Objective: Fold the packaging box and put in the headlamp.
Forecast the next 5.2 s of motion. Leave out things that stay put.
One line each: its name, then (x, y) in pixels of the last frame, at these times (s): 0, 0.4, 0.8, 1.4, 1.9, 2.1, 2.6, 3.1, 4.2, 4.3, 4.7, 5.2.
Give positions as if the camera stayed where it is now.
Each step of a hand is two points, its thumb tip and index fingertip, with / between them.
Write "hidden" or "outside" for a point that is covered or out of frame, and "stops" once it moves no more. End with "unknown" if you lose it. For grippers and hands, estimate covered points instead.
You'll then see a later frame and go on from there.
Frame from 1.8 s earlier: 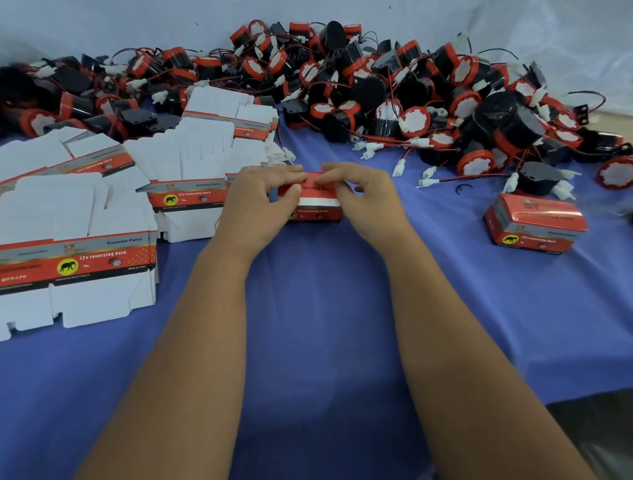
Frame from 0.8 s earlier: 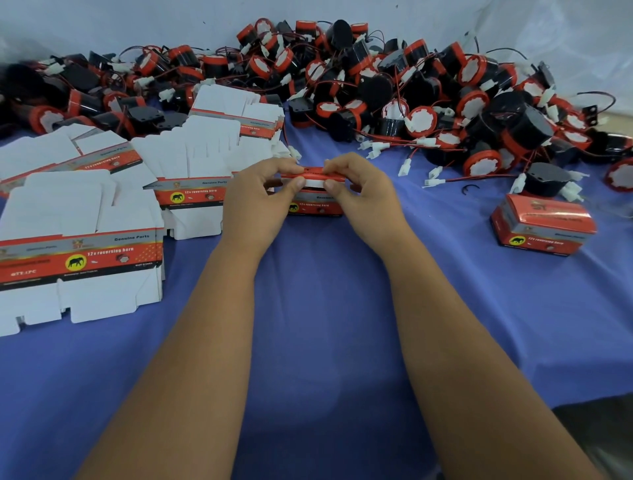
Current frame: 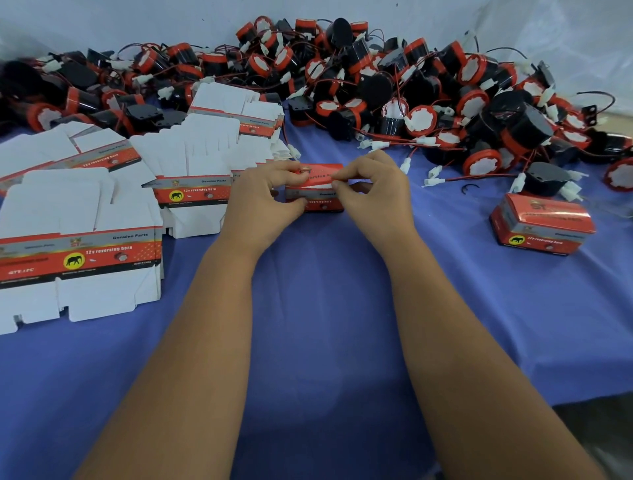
red horn packaging box: (316, 188) (320, 188) (322, 186) (387, 171) (530, 225) (564, 229) stops
red horn packaging box: hidden hidden hidden hidden hidden hidden (204, 175) (323, 173) (301, 143) (302, 142) (305, 147) (328, 165)
left hand: (299, 198)/(304, 170) (299, 201)/(304, 179) (301, 188)/(307, 172) (371, 182)/(369, 160) (407, 225)/(424, 217) (378, 210)/(403, 197) (268, 194)/(266, 164) (295, 174)/(302, 143) (307, 175)/(251, 148) (307, 174)/(256, 152) (295, 177)/(296, 169) (315, 201)/(307, 138)
right hand: (339, 183)/(334, 179) (350, 199)/(337, 188) (353, 198)/(333, 183) (380, 211)/(375, 210) (452, 200)/(448, 186) (437, 189)/(435, 178) (291, 179)/(289, 182) (357, 176)/(364, 156) (308, 183)/(319, 153) (313, 179)/(321, 157) (331, 188)/(366, 105) (356, 175)/(355, 139)

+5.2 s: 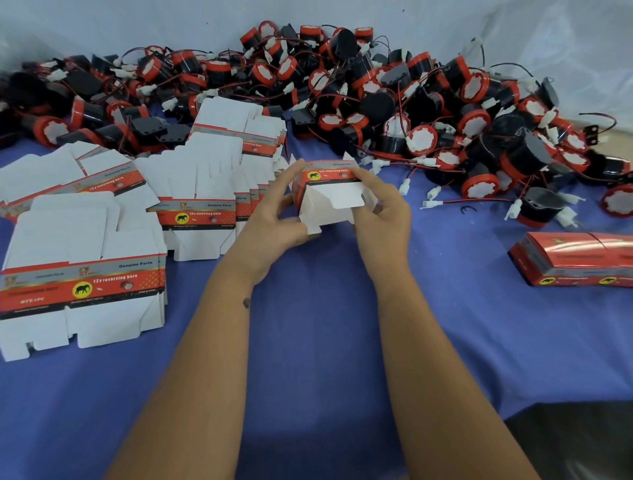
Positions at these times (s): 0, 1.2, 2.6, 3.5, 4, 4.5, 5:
red horn packaging box: (328, 191) (327, 201) (315, 198) (314, 201) (314, 207) (324, 194) (305, 192)
left hand: (314, 228)/(308, 166) (317, 193)/(312, 164) (302, 175)/(314, 156) (294, 190)/(301, 167) (301, 204)/(302, 173) (295, 184)/(290, 149) (326, 214)/(268, 161)
right hand: (355, 200)/(355, 166) (352, 216)/(331, 174) (339, 203)/(328, 160) (327, 199)/(319, 169) (326, 206)/(327, 173) (356, 184)/(344, 168) (376, 192)/(382, 174)

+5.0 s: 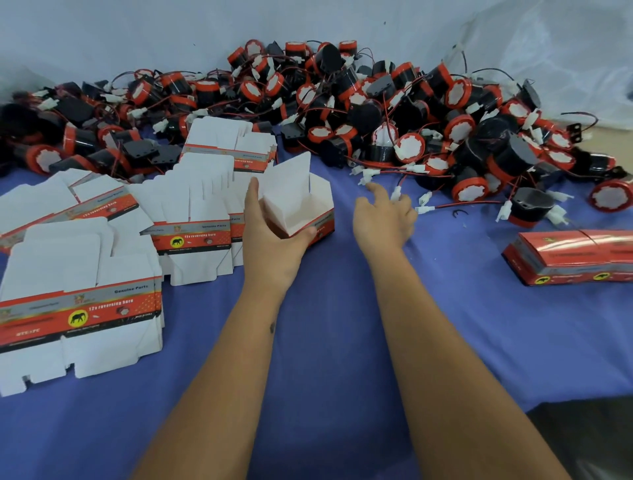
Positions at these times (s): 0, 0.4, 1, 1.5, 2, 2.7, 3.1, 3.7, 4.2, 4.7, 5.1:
red horn packaging box: (298, 206) (281, 195) (278, 199) (301, 206) (303, 205) (308, 223) (293, 210) (287, 207) (299, 202) (309, 221) (309, 221)
black and red wired horn: hidden (370, 157) (370, 157) (363, 179) (361, 181) (303, 199) (301, 209) (297, 193) (296, 217) (298, 223) (297, 223)
black and red wired horn: (436, 168) (428, 180) (398, 203) (413, 196) stops
left hand: (319, 226)/(259, 178) (308, 212)/(258, 187) (301, 213)/(250, 188) (322, 221)/(280, 187) (320, 222)/(281, 186) (303, 225)/(286, 193) (308, 225)/(288, 189) (307, 220)/(286, 190) (307, 225)/(289, 188) (297, 216)/(292, 196) (294, 213)/(283, 184)
right hand: (367, 201)/(372, 183) (365, 204)/(365, 201) (384, 212)/(382, 229) (354, 179)/(374, 192) (367, 202)/(366, 184) (348, 201)/(334, 197) (296, 211)/(315, 183) (295, 207)/(300, 172) (300, 212)/(300, 217) (353, 172)/(347, 174) (346, 165)/(358, 177)

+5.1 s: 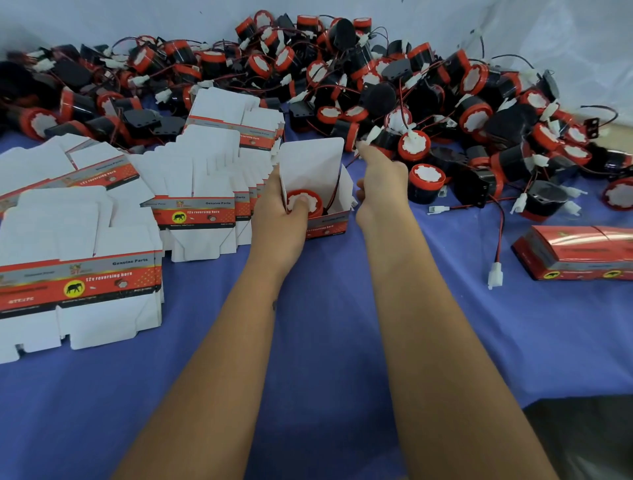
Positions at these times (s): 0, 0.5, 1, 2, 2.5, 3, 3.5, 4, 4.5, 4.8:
red horn packaging box: (316, 203) (315, 206) (314, 202) (313, 205) (313, 205) (314, 208) (318, 207) (317, 216) stops
left hand: (301, 194)/(292, 163) (300, 193)/(294, 167) (297, 192)/(285, 163) (301, 195)/(300, 169) (302, 196)/(302, 171) (279, 180)/(301, 171) (299, 198)/(294, 170) (282, 198)/(301, 191) (300, 219)/(308, 193) (303, 217)/(305, 188)
right hand: (358, 146)/(369, 160) (338, 141)/(330, 166) (334, 181)/(350, 174) (336, 194)/(329, 166) (334, 201)/(337, 167) (337, 190)/(325, 188) (338, 197)/(338, 182) (352, 204)/(340, 202) (331, 221)/(327, 196) (330, 216)/(328, 190)

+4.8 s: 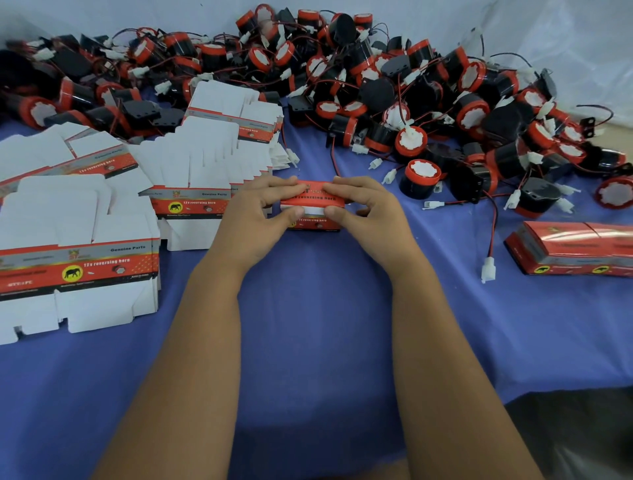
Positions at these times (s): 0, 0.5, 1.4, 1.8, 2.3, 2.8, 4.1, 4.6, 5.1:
red horn packaging box: (313, 206) (313, 206) (315, 196) (321, 191) (367, 215) (487, 233) stops
red horn packaging box: hidden hidden hidden hidden hidden hidden (281, 152) (355, 138) (317, 156)
stack of flat box blanks: (195, 190) (195, 190) (195, 190) (195, 190) (195, 190) (195, 190) (208, 153) (200, 194) (200, 194)
left hand: (300, 208)/(302, 181) (299, 195)/(305, 177) (297, 208)/(307, 181) (310, 201)/(316, 176) (290, 216)/(300, 229) (275, 200)/(301, 195) (225, 179)/(216, 158) (301, 211)/(324, 198) (308, 190)/(283, 142)
right hand: (326, 208)/(325, 183) (330, 193)/(326, 180) (330, 209)/(328, 201) (332, 199)/(336, 203) (302, 196)/(304, 189) (370, 204)/(384, 200) (321, 178)/(323, 185) (381, 177)/(381, 182) (366, 175)/(364, 167)

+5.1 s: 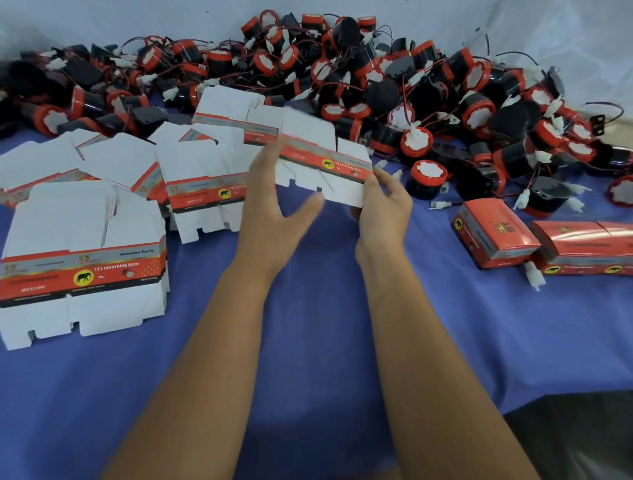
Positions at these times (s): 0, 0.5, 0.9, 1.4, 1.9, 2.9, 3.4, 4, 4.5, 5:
red horn packaging box: (322, 158) (327, 176) (320, 159) (324, 167) (324, 180) (335, 187) (301, 167) (323, 186) (313, 181) (314, 193)
left hand: (314, 192)/(289, 145) (330, 211)/(309, 163) (313, 186)/(310, 166) (283, 173)/(295, 187) (291, 188)/(301, 155) (332, 195)/(319, 142) (277, 164)/(279, 143) (287, 161)/(310, 145) (291, 172)/(298, 141) (295, 184)/(307, 170)
right hand: (372, 176)/(369, 168) (355, 182)/(354, 168) (319, 181)/(359, 153) (341, 204)/(360, 138) (343, 182)/(347, 164) (346, 175)/(337, 172) (339, 173)/(345, 132) (345, 187)/(331, 159) (333, 174)/(321, 143) (326, 190)/(317, 168)

